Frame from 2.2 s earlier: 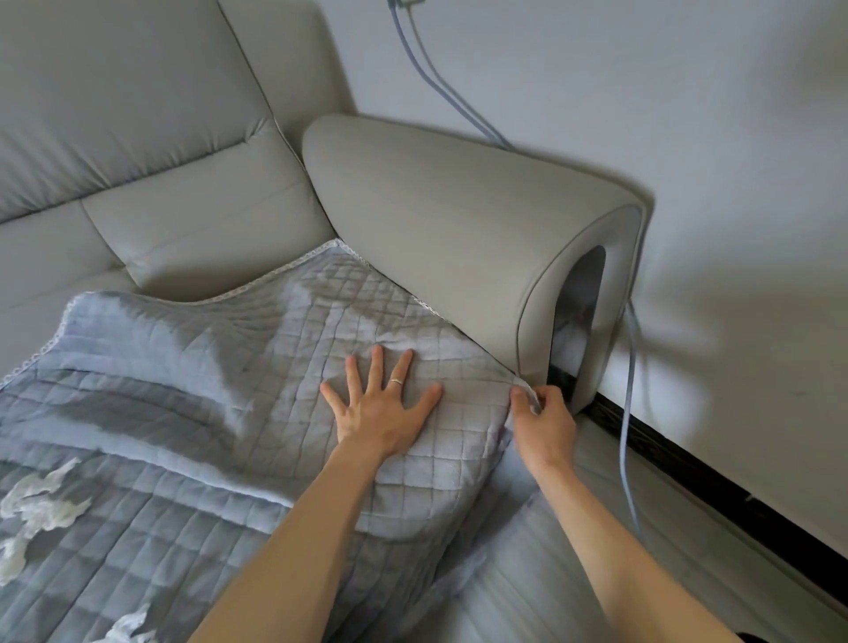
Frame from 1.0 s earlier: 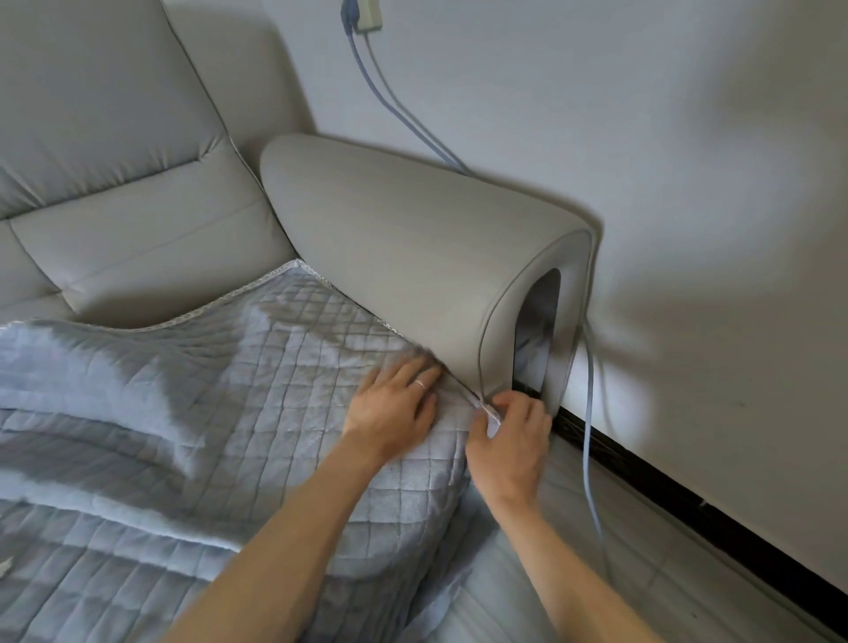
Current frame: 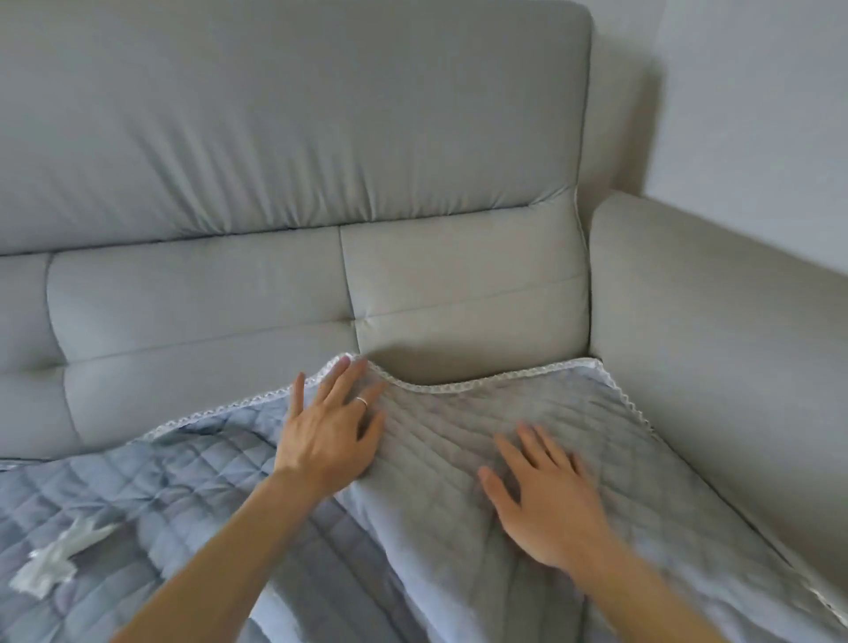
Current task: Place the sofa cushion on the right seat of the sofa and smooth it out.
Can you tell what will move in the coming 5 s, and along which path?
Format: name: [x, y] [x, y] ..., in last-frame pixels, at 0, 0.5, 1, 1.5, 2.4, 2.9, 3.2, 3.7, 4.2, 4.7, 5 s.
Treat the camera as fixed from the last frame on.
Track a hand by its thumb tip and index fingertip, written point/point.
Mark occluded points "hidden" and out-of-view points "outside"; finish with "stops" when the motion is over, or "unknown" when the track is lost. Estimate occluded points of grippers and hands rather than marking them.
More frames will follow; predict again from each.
gray quilted sofa cushion cover with lace trim: [398, 517] [259, 518] [228, 533] [352, 516] [409, 490] [404, 514] [417, 507] [423, 481] [417, 471] [412, 477] [396, 478]
left hand: [379, 408]/[384, 378] [216, 445]/[206, 417] [145, 469]/[164, 430] [364, 409]/[354, 395] [384, 401]/[364, 397] [427, 405]/[399, 396] [452, 407]/[443, 380] [514, 389]/[500, 364] [519, 389]/[498, 365] stops
right hand: [483, 465]/[494, 425] [358, 424]/[386, 410] [352, 426]/[386, 400] [501, 380]/[500, 366] [521, 380]/[537, 353] [485, 395]/[482, 373] [482, 403]/[463, 379] [548, 383]/[549, 370] [556, 378]/[557, 373] [545, 382]/[548, 366] [542, 379]/[543, 362]

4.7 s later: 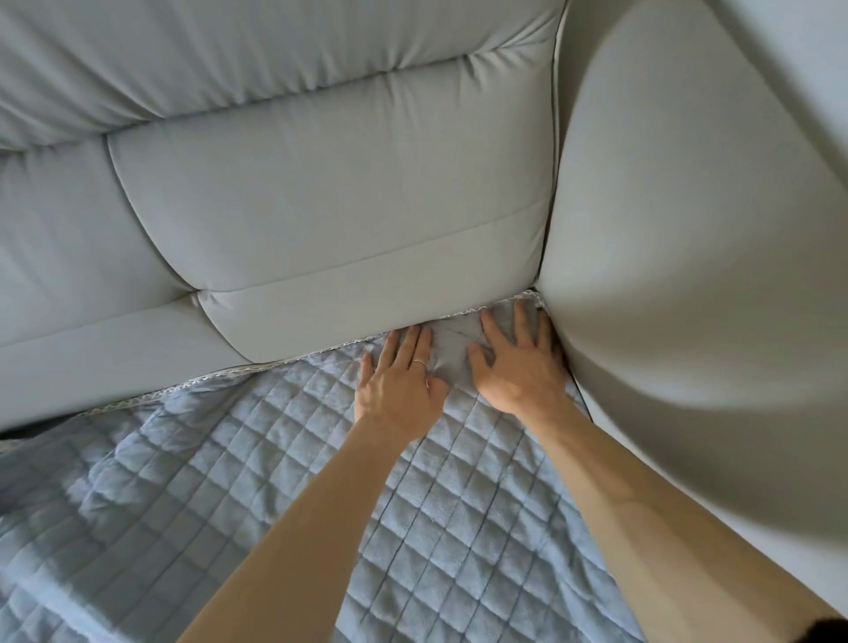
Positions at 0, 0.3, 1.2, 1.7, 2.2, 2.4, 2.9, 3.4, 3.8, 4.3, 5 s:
gray quilted sofa cushion cover with lace trim: [305, 484] [289, 485] [171, 550] [74, 579] [62, 594] [39, 604] [70, 591] [96, 569] [114, 574] [168, 565] [237, 535]
left hand: [438, 368]/[423, 322] [435, 365]/[423, 321] [79, 440]/[99, 410] [74, 439]/[85, 418] [43, 447]/[41, 433] [27, 441]/[7, 438] [89, 460]/[88, 406] [108, 457]/[121, 400] [127, 445]/[134, 389] [187, 441]/[176, 390] [256, 406]/[246, 361]
right hand: [475, 344]/[488, 308] [472, 339]/[483, 302] [179, 427]/[196, 381] [116, 460]/[175, 407] [114, 473]/[170, 414] [100, 450]/[166, 400] [136, 439]/[168, 384] [144, 445]/[153, 397] [156, 436]/[176, 389] [229, 414]/[267, 361] [297, 386]/[333, 343]

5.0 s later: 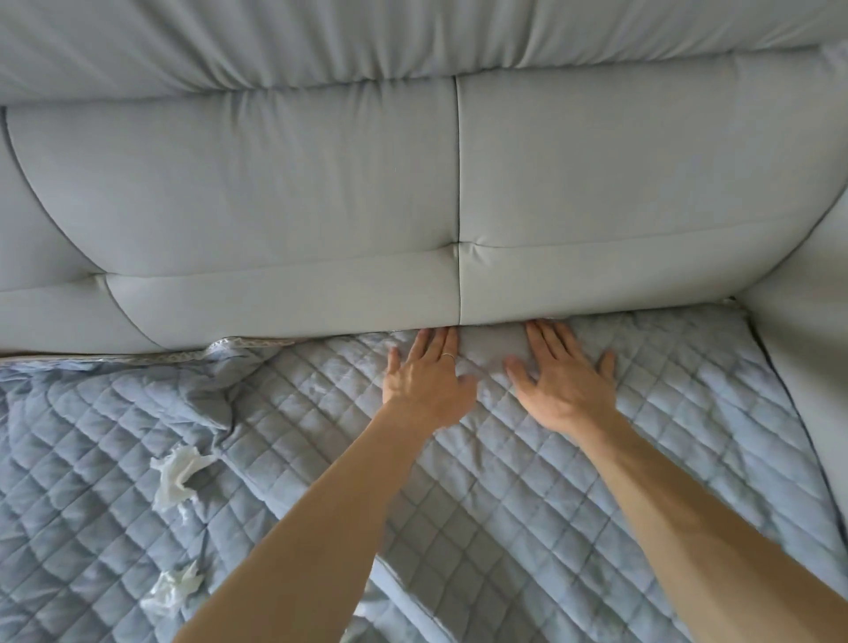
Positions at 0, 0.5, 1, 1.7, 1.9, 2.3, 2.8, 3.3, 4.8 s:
gray quilted sofa cushion cover with lace trim: [437, 484] [422, 505] [141, 517] outside outside outside outside [87, 515] [167, 524]
left hand: [467, 366]/[449, 321] [424, 410]/[414, 359] [67, 391]/[83, 367] outside outside outside outside [112, 397]/[117, 353] [190, 393]/[186, 346]
right hand: [511, 354]/[533, 318] [454, 404]/[483, 358] [172, 417]/[209, 368] outside/[50, 365] outside/[16, 371] [2, 405]/[73, 362] [37, 391]/[94, 353] [172, 387]/[214, 352] [211, 380]/[251, 344]

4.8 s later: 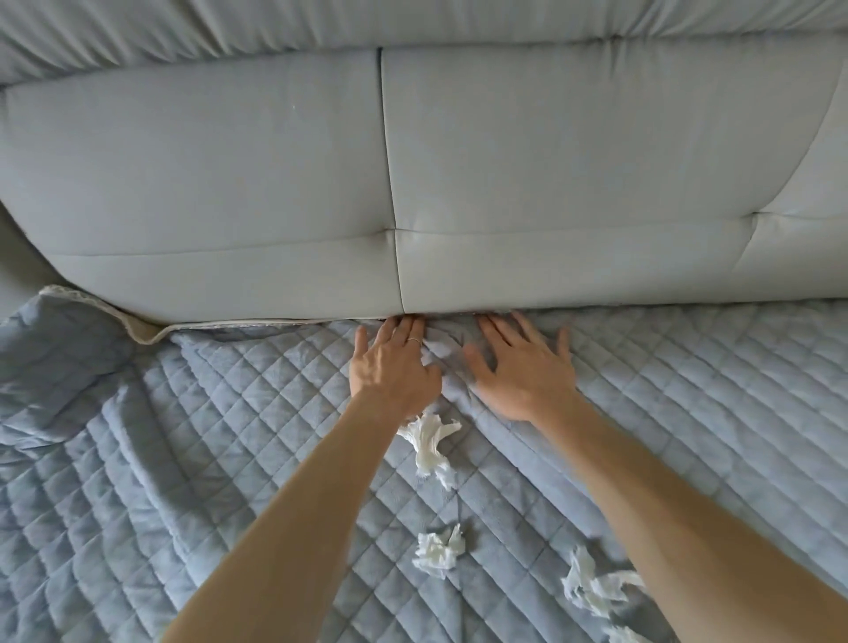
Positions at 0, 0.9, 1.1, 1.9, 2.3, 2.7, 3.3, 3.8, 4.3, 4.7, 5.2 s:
gray quilted sofa cushion cover with lace trim: [424, 484] [437, 505] [379, 514] [79, 497] outside outside outside outside outside outside outside
left hand: [431, 356]/[415, 310] [395, 412]/[396, 366] [335, 460]/[334, 403] outside outside outside outside outside outside unknown
right hand: [468, 344]/[480, 312] [502, 415]/[522, 364] [442, 430]/[463, 381] outside/[2, 359] outside outside outside outside outside outside outside

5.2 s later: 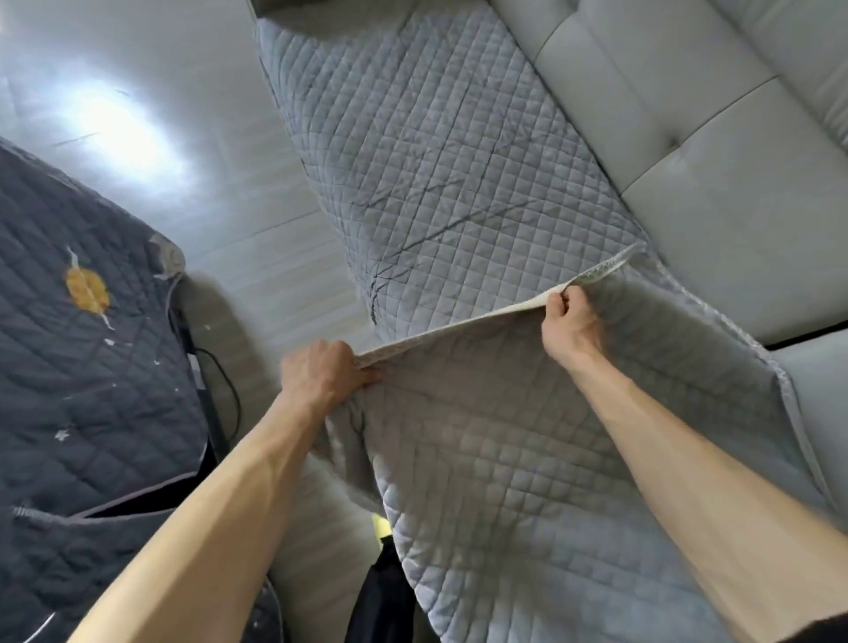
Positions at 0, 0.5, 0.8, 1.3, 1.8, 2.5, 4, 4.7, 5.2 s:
gray quilted sofa cushion cover with lace trim: [583, 457] [634, 435] [698, 447] [695, 441] [673, 385] [669, 377] [675, 394] [693, 424] [682, 435]
left hand: [379, 366]/[344, 364] [494, 345]/[498, 309] [619, 312]/[623, 285] [643, 287]/[616, 270] [636, 229]/[632, 213] [649, 263]/[662, 250] [640, 261]/[655, 235] [717, 362]/[747, 342] [708, 374]/[730, 349]
right hand: [557, 295]/[556, 298] [556, 369]/[575, 362] [680, 379]/[695, 381] [712, 333]/[708, 339] [643, 302]/[657, 305] [667, 285]/[686, 289] [709, 344]/[730, 353] [743, 392]/[765, 395] [740, 389]/[755, 396]

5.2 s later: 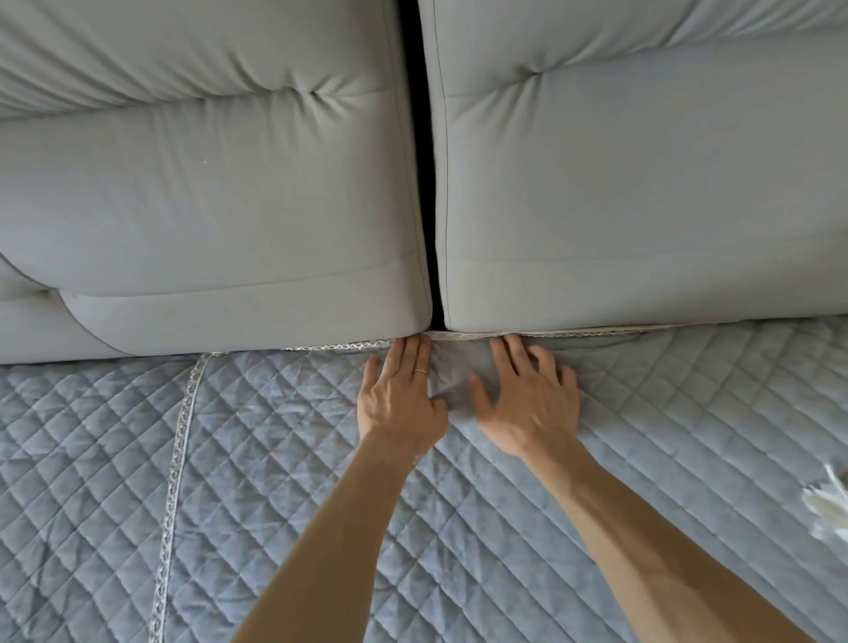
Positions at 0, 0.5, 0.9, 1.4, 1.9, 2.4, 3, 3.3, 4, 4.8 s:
gray quilted sofa cushion cover with lace trim: [504, 491] [517, 481] [503, 483] [513, 475] [540, 470] [556, 467] [663, 500] stops
left hand: [438, 385]/[421, 328] [469, 388]/[459, 326] [484, 376]/[454, 321] [470, 383]/[436, 321] [603, 378]/[582, 323] [658, 383]/[646, 328] [695, 417]/[672, 353] outside/[818, 425] outside outside
right hand: [472, 370]/[495, 332] [497, 383]/[507, 335] [487, 371]/[505, 329] [565, 371]/[582, 323] [654, 365]/[663, 321] [680, 373]/[682, 324] [761, 391]/[736, 344] outside outside outside

